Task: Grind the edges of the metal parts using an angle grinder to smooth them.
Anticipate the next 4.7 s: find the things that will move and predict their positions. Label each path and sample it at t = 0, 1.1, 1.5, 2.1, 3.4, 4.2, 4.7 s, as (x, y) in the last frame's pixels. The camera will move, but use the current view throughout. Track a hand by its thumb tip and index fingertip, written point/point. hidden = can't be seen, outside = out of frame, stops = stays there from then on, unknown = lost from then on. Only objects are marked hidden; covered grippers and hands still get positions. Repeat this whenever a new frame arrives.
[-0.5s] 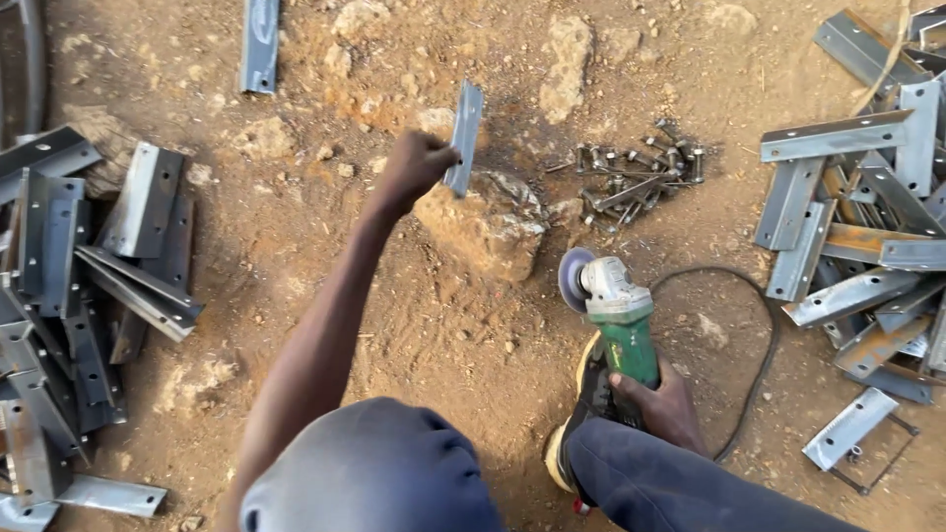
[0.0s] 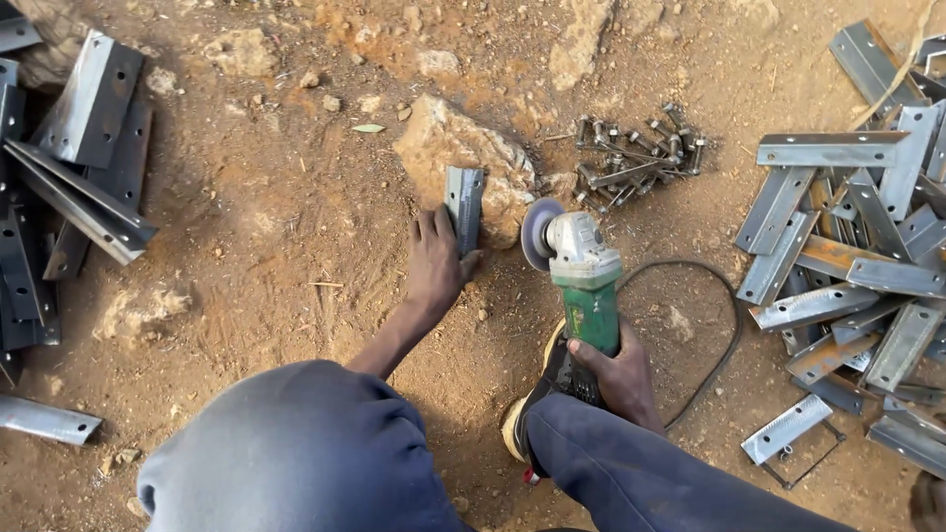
green angle grinder: (587, 293) (606, 292) (577, 290) (589, 299) (557, 274) (586, 296) (578, 299)
steel angle bracket with holes: (463, 211) (493, 240) (499, 255) (514, 245) (472, 192) (473, 210) (475, 210)
left hand: (478, 258)/(442, 211) (480, 275)/(473, 230) (479, 278)/(484, 250) (477, 275)/(487, 254) (452, 205)/(447, 187) (461, 232)/(453, 198) (460, 227)/(449, 202)
right hand: (558, 342)/(582, 323) (575, 341)/(608, 325) (557, 345)/(596, 314) (569, 357)/(599, 339) (526, 326)/(555, 316) (557, 349)/(582, 330) (556, 353)/(587, 330)

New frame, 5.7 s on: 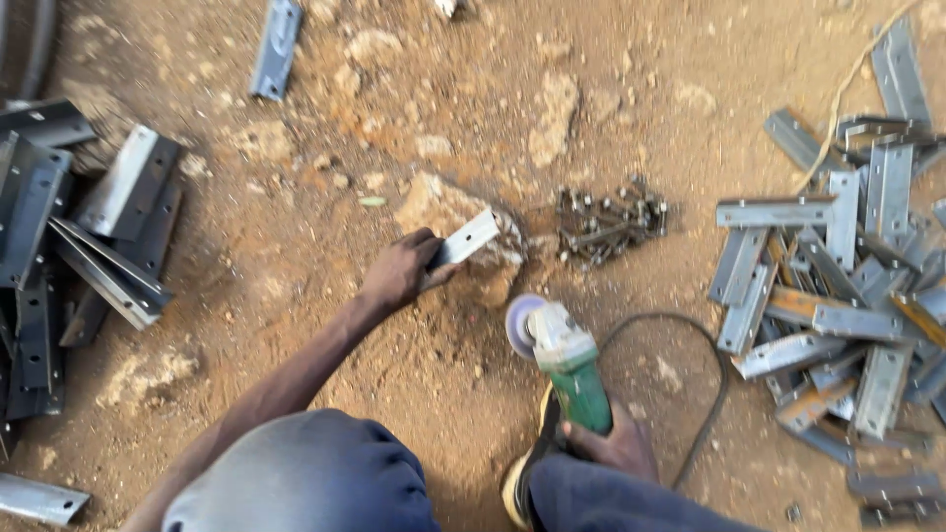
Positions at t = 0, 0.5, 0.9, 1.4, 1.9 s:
green angle grinder: (572, 372) (583, 375) (650, 324) outside (511, 200)
steel angle bracket with holes: (463, 244) (777, 282) stops
steel angle bracket with holes: (275, 49) (275, 49) (275, 49) (275, 49) (311, 68)
left hand: (457, 264)/(440, 256) (527, 204)/(525, 185) (50, 250)/(7, 251) (118, 35)/(123, 50) (322, 101)/(296, 83)

